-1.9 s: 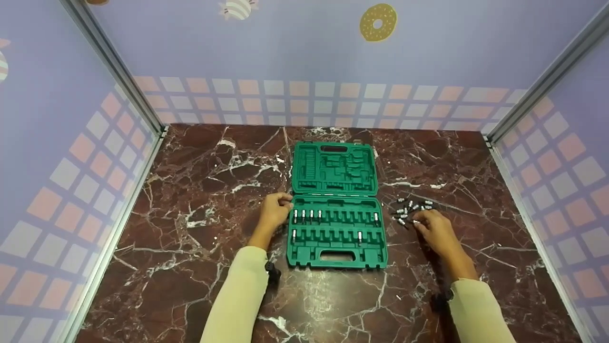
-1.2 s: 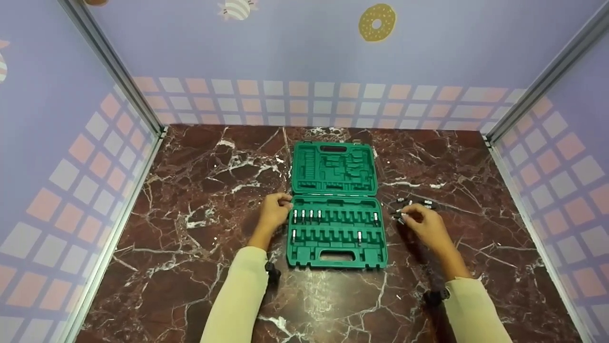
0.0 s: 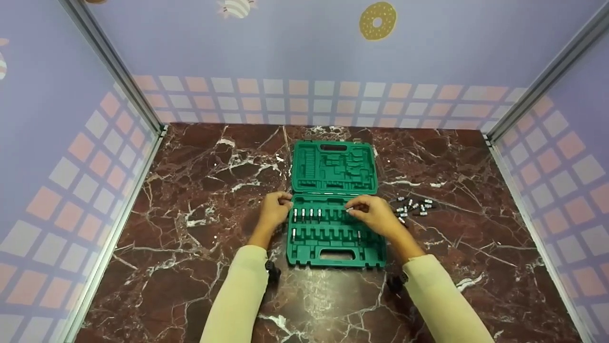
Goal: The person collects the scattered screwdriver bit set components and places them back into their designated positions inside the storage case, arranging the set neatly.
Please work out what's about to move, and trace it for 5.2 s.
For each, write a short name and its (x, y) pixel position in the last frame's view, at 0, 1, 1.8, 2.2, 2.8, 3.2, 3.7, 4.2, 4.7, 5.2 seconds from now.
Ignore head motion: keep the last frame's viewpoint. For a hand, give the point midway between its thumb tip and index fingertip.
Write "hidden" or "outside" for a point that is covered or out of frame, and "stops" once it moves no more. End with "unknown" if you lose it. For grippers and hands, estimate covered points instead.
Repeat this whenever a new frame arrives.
silver and black bit socket: (349, 210) (328, 212) stops
right hand: (343, 206) (322, 208) (322, 205) (323, 204) (327, 204) (344, 199) (378, 196) (411, 200) (417, 207) (418, 210)

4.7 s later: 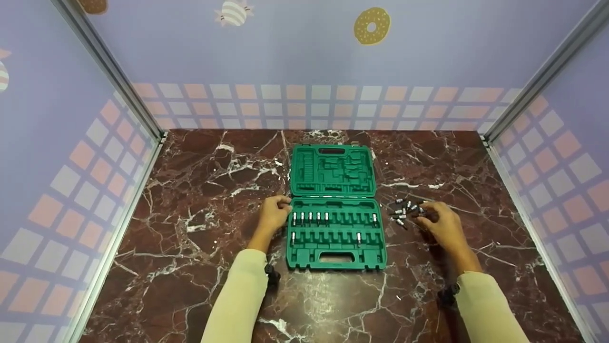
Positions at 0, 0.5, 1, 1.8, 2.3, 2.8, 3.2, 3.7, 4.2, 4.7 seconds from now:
silver and black bit socket: (421, 216) (421, 216) (421, 217) (422, 214) (412, 214) (393, 212) (375, 211) (352, 211) (340, 213) (335, 216)
right hand: (416, 208) (416, 211) (415, 212) (417, 210) (409, 210) (390, 208) (368, 207) (346, 207) (335, 209) (330, 211)

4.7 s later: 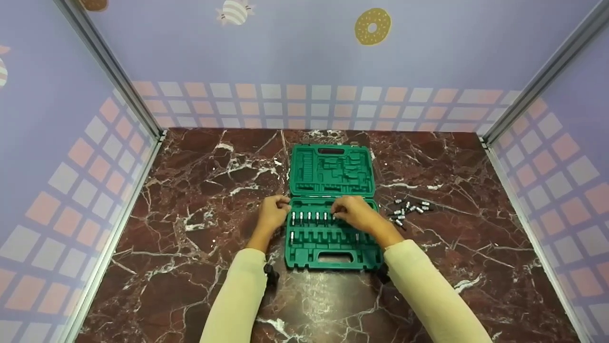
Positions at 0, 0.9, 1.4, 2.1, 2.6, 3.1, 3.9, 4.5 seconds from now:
right hand: (329, 211) (327, 207) (327, 207) (342, 200) (366, 197) (392, 202) (395, 220) (394, 218)

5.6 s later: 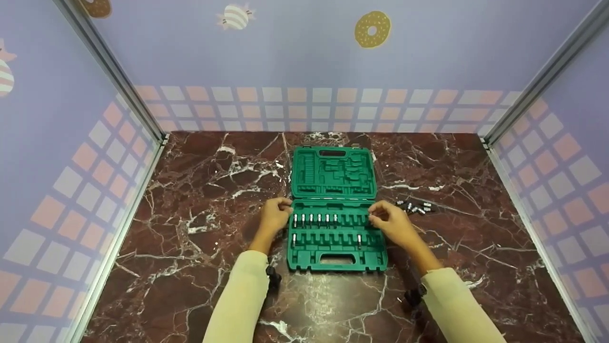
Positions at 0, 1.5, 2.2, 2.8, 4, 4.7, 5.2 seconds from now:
silver and black bit socket: (371, 215) (343, 219) stops
right hand: (366, 211) (338, 212) (338, 209) (352, 204) (398, 214) stops

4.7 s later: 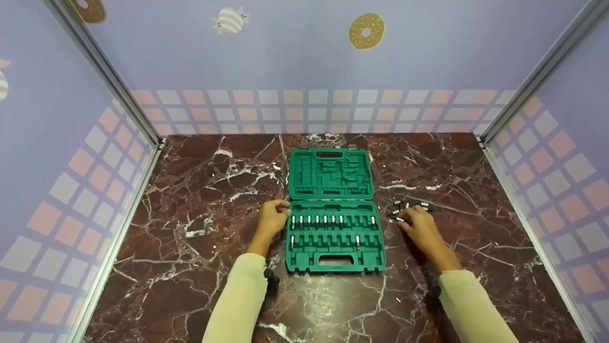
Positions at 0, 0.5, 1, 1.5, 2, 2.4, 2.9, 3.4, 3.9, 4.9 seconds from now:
silver and black bit socket: (400, 219) (400, 220) (397, 217) (384, 214) (365, 214) (355, 218) (349, 219) stops
right hand: (395, 216) (396, 215) (394, 215) (378, 210) (359, 209) (350, 213) (344, 214) (345, 210) (345, 210) (367, 201)

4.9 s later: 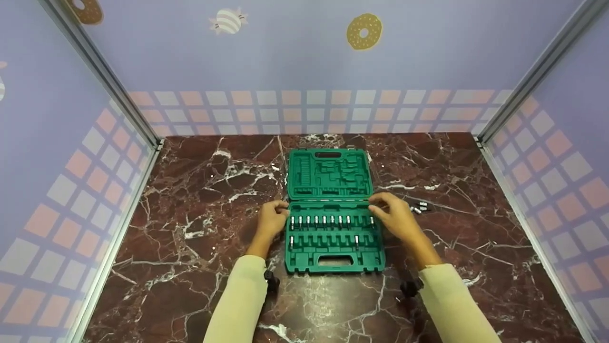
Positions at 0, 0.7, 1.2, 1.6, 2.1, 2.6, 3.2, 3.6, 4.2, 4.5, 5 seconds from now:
silver and black bit socket: (391, 219) (391, 219) (391, 219) (393, 218) (393, 219) (394, 217) (377, 215) (364, 218) (356, 220) stops
right hand: (366, 201) (393, 204) (390, 212) (389, 214) (390, 215) (389, 214) (373, 211) (360, 213) (352, 215) (350, 213) (349, 210)

